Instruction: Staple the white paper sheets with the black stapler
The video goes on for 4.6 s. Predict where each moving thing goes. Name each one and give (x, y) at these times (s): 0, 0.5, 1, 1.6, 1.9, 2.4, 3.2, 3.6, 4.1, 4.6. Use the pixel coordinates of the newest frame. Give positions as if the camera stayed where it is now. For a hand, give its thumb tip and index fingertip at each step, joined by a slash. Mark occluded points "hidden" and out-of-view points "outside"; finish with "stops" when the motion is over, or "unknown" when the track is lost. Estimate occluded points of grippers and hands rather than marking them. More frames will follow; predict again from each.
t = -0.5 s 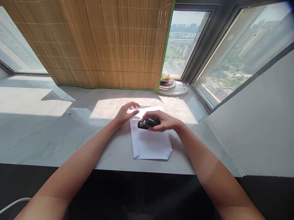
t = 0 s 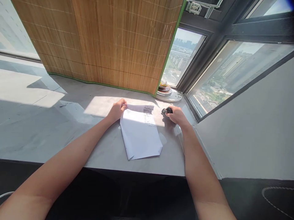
black stapler: (168, 111) (155, 121) (155, 124) (151, 125) (148, 125) (143, 126) (142, 126) (143, 126) (144, 127) (145, 125)
white paper sheets: (140, 132) (134, 133) (135, 130) (135, 136) stops
left hand: (126, 106)/(126, 107) (125, 105)/(125, 106) (123, 104)/(124, 104) (140, 138)/(147, 133) (142, 142)/(149, 133) (142, 141)/(149, 129) (143, 143)/(152, 135) stops
right hand: (166, 114)/(167, 114) (157, 125)/(156, 123) (157, 130)/(154, 128) (148, 116)/(156, 124) (148, 115)/(156, 122) (147, 114)/(155, 121) (146, 113)/(151, 123) (146, 114)/(151, 124) (147, 117)/(148, 122) (151, 125)/(155, 125)

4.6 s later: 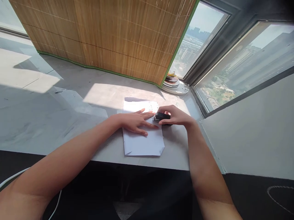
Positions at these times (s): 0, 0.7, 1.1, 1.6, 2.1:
black stapler: (162, 118) (173, 102) (144, 116) (181, 133) (181, 133)
white paper sheets: (143, 129) (143, 129) (143, 129) (174, 137) (164, 135)
left hand: (148, 136)/(158, 129) (147, 110)/(151, 112) (129, 86)/(126, 100) (128, 86)/(126, 100) (124, 84)/(117, 96)
right hand: (158, 119)/(162, 118) (166, 103)/(170, 105) (144, 119)/(144, 119) (187, 111)/(185, 119) (160, 105)/(161, 98)

